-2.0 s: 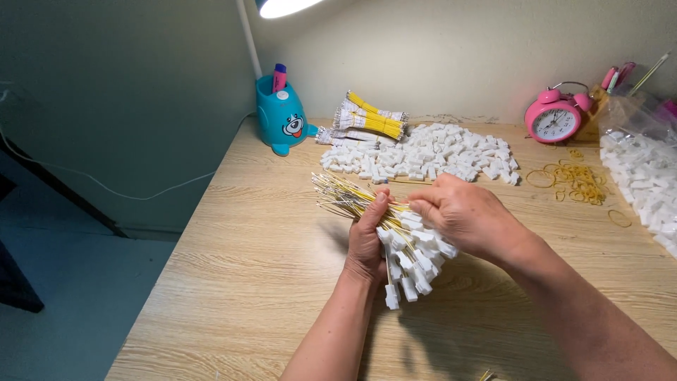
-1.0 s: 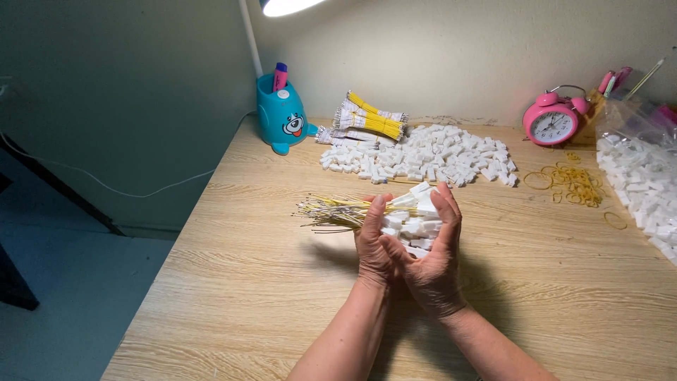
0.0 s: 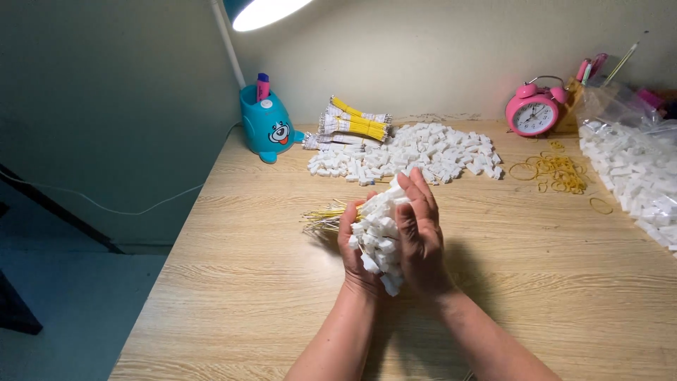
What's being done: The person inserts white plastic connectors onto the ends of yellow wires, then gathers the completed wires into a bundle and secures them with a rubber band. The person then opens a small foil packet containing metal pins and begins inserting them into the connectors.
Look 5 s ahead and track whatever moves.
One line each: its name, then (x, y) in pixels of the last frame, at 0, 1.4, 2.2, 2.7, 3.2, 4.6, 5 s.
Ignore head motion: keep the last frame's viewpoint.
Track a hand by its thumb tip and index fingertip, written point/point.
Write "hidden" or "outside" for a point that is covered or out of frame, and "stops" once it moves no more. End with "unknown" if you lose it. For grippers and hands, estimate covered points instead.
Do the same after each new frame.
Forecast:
bundle of yellow and white wires with connectors: (367, 230) (378, 225) (372, 229) (372, 241) (397, 264) (354, 235) (414, 231)
single wire pair with white connector: hidden hidden outside outside (467, 344) hidden hidden
left hand: (354, 202)/(365, 201) (368, 205)/(373, 180) (363, 206)/(381, 204) (366, 222)/(373, 221) (406, 250)/(413, 248) (351, 197)/(360, 217) (432, 203)/(435, 227)
right hand: (406, 206)/(401, 176) (444, 197)/(447, 171) outside (466, 375)/(477, 366) (513, 306)/(515, 307) (565, 190)/(564, 188) (516, 181)/(516, 183)

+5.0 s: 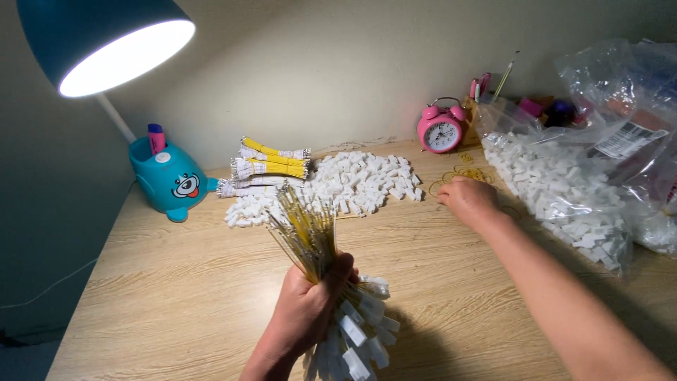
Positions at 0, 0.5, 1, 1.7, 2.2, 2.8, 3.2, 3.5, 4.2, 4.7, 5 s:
bundle of yellow and white wires with connectors: (333, 291) (354, 287) (355, 308) (288, 265) (289, 288) (266, 271) (261, 269) (247, 268) (232, 258) (199, 260) (194, 282)
yellow rubber band: hidden (425, 209) (399, 282) (348, 336) (366, 318) (348, 353) (338, 343) (287, 380) outside (345, 345) (297, 314)
left hand: (348, 256)/(357, 280) (370, 251)/(378, 244) (376, 271)/(382, 295) (260, 231)/(294, 246) (264, 252)/(293, 267) (201, 255)/(237, 253) (239, 252)/(262, 245) (198, 260)/(243, 244) (175, 261)/(214, 253) (174, 256)/(175, 240) (177, 265)/(184, 263)
right hand: (437, 198)/(439, 199) (425, 207)/(427, 219) (426, 249)/(411, 269) (426, 374)/(384, 364) (395, 342)/(376, 206) outside/(297, 317) outside/(355, 345) outside outside (372, 343)/(382, 252) (385, 265)/(342, 281)

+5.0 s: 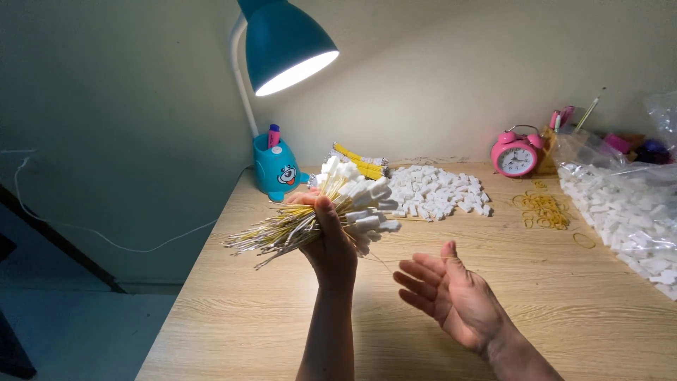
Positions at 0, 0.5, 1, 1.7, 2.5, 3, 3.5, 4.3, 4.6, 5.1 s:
bundle of yellow and white wires with connectors: (326, 215) (343, 235) (354, 224) (344, 219) (351, 230) (351, 228) (357, 227) (364, 233) (387, 237) (384, 245)
yellow rubber band: (381, 262) (380, 287) (393, 257) (406, 256) (390, 262) (385, 258) (365, 243) (393, 265) (401, 255) hidden
left hand: (320, 200)/(320, 203) (308, 221)/(336, 225) (324, 209)/(349, 207) (315, 214)/(344, 204) (326, 223)/(348, 236) (329, 223)/(350, 233) (334, 218)/(363, 224) (340, 224)/(371, 233) (362, 223)/(371, 226) (371, 227)/(375, 230)
right hand: (453, 243)/(411, 258) (421, 243)/(368, 262) (435, 225)/(385, 227) (438, 250)/(411, 246) (449, 220)/(420, 257) (448, 230)/(412, 258) (454, 221)/(410, 247) (407, 254)/(378, 249) (419, 237)/(389, 241) (442, 236)/(417, 263)

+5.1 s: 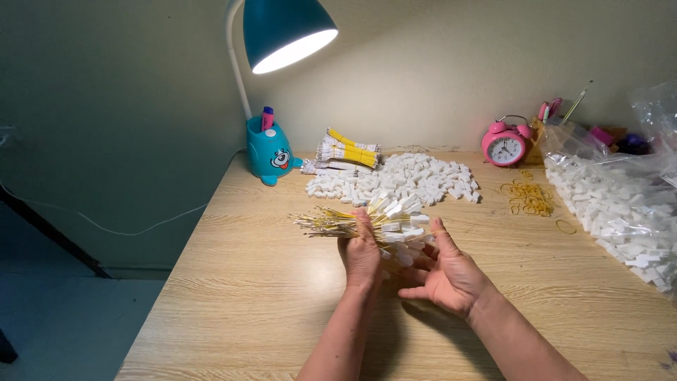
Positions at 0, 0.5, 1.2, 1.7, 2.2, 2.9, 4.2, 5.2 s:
bundle of yellow and white wires with connectors: (376, 225) (389, 232) (389, 238) (375, 255) (356, 212) (351, 207) (343, 206) (414, 214)
yellow rubber band: hidden hidden hidden hidden hidden (347, 217) (343, 216) (404, 224)
left hand: (363, 208)/(367, 211) (390, 217)/(390, 224) (385, 222)/(384, 228) (380, 221)/(377, 228) (347, 203)/(357, 210) (341, 204)/(352, 206) (328, 203)/(341, 201) (397, 204)/(391, 207)
right hand: (433, 216)/(408, 242) (428, 205)/(414, 222) (412, 194)/(396, 219) (407, 192)/(398, 218) (384, 216)/(377, 224) (392, 239)/(392, 221) (395, 250)/(399, 254) (418, 219)/(397, 194)

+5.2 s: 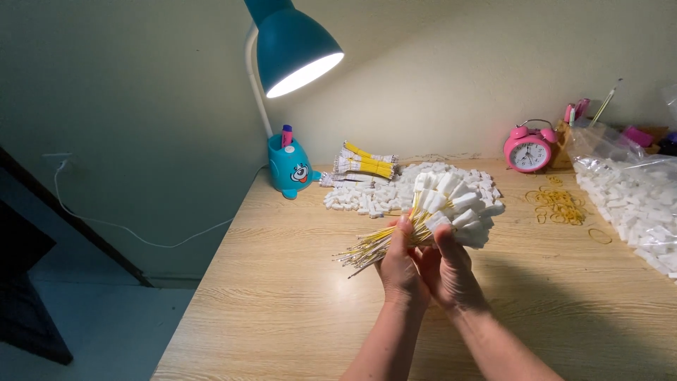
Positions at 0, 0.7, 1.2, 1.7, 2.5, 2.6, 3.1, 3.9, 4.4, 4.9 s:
bundle of yellow and white wires with connectors: (425, 225) (429, 233) (311, 240) (284, 250) (283, 222) stops
paper-wrapped bundle of yellow wires: (365, 166) (365, 166) (365, 166) (365, 166) (365, 166) (365, 166) (364, 165) (374, 153) (374, 159) (374, 159)
left hand: (407, 216)/(402, 219) (403, 306)/(382, 260) (280, 263)/(292, 228) (268, 264)/(278, 218) (269, 241)/(279, 195) (265, 243)/(276, 196) (402, 259)/(411, 219) (390, 251)/(394, 213) (391, 251)/(397, 215) (392, 253)/(399, 220)
right hand: (425, 231)/(408, 206) (430, 232)/(433, 218) (320, 295)/(344, 245) (294, 215)/(302, 209) (279, 199)/(299, 189) (293, 193)/(308, 182) (375, 167)/(375, 170) (378, 157)/(369, 160) (362, 178)/(364, 179) (359, 169)/(361, 172)

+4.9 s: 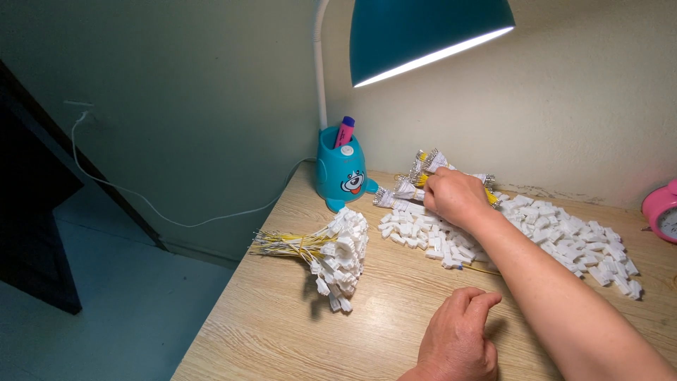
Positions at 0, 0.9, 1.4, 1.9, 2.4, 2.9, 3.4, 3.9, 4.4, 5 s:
paper-wrapped bundle of white wires with metal pins: (418, 193) (441, 148) (523, 328) (535, 380) (547, 354) (553, 370) (567, 354) (577, 375) outside outside
left hand: (478, 342)/(496, 296) (471, 292)/(470, 277) (519, 347)/(522, 345) (515, 368)/(511, 365) (528, 363)/(525, 378) (509, 337)/(516, 344) (477, 313)/(483, 318) (540, 380)/outside (435, 285)/(439, 319) (651, 309)/(634, 314)
right hand: (434, 195)/(432, 198) (447, 161)/(441, 165) (518, 348)/(510, 363) outside (553, 375)/(542, 334) outside/(543, 349) (575, 371)/(549, 324) (567, 362)/(549, 349) outside/(560, 370) outside

